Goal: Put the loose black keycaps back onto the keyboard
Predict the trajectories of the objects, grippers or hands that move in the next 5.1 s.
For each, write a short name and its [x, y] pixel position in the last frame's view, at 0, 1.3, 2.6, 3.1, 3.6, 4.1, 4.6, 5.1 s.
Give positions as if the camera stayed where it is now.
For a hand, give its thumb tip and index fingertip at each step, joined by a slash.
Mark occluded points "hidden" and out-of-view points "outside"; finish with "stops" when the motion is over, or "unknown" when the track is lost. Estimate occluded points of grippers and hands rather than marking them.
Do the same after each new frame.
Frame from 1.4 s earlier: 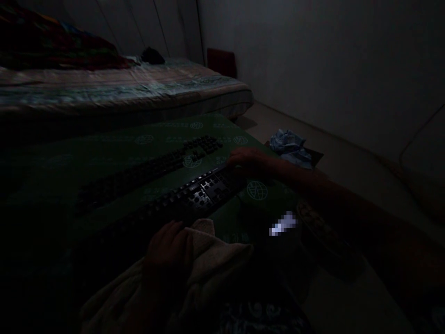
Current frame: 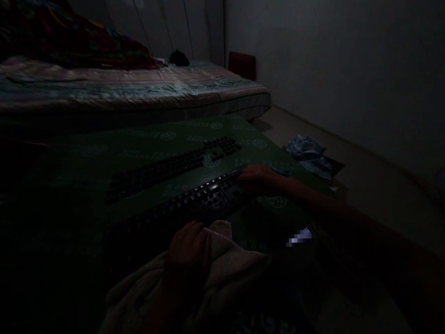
left hand: [206, 237]/[208, 233] [203, 244]/[207, 238] [202, 246]/[207, 240] [201, 246]/[207, 239] [206, 244]/[208, 238] [207, 240]/[208, 236] [207, 241]/[208, 236] [205, 244]/[209, 238]
right hand: [243, 186]/[241, 186] [231, 187]/[228, 188] [224, 189]/[220, 189] [224, 188]/[221, 189] [224, 186]/[223, 188] stops

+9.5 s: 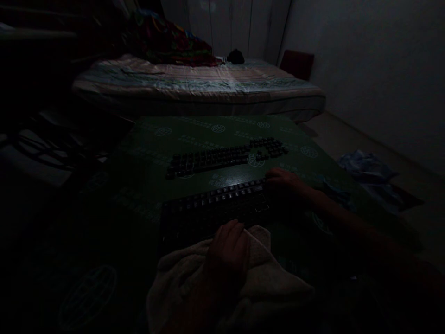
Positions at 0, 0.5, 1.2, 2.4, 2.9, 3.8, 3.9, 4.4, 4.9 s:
beige towel: [229, 275] [229, 272] [229, 267] [229, 273] [229, 274] [228, 278] [228, 279] [215, 283] [219, 285]
left hand: [244, 242]/[247, 236] [247, 241]/[247, 236] [248, 239]/[249, 235] [250, 238]/[250, 235] [249, 238]/[250, 235] [243, 241]/[245, 235] [243, 241]/[245, 237] [245, 243]/[248, 246] [251, 261]/[260, 249]
right hand: [270, 186]/[267, 188] [269, 187]/[265, 187] [269, 185]/[267, 186] [270, 185]/[270, 188] [270, 189]/[267, 190] [285, 200]/[276, 199] [286, 212]/[275, 211] [253, 277]/[248, 256] [253, 274]/[251, 254]

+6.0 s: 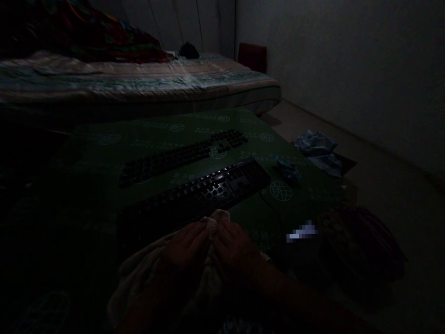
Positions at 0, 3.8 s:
right hand: [212, 252]/[211, 238] [301, 272]/[291, 264]

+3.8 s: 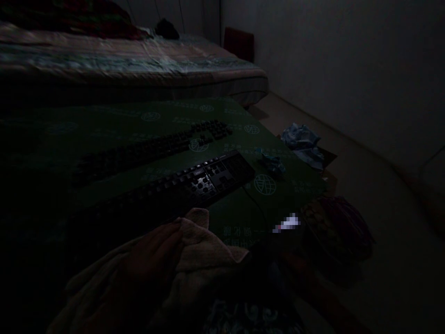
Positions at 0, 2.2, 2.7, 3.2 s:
beige towel: [160, 274] [162, 260] [161, 265] [160, 267]
left hand: [175, 253]/[185, 234] [221, 225]/[226, 221] stops
right hand: [284, 265]/[275, 258] [286, 224]/[288, 219] unknown

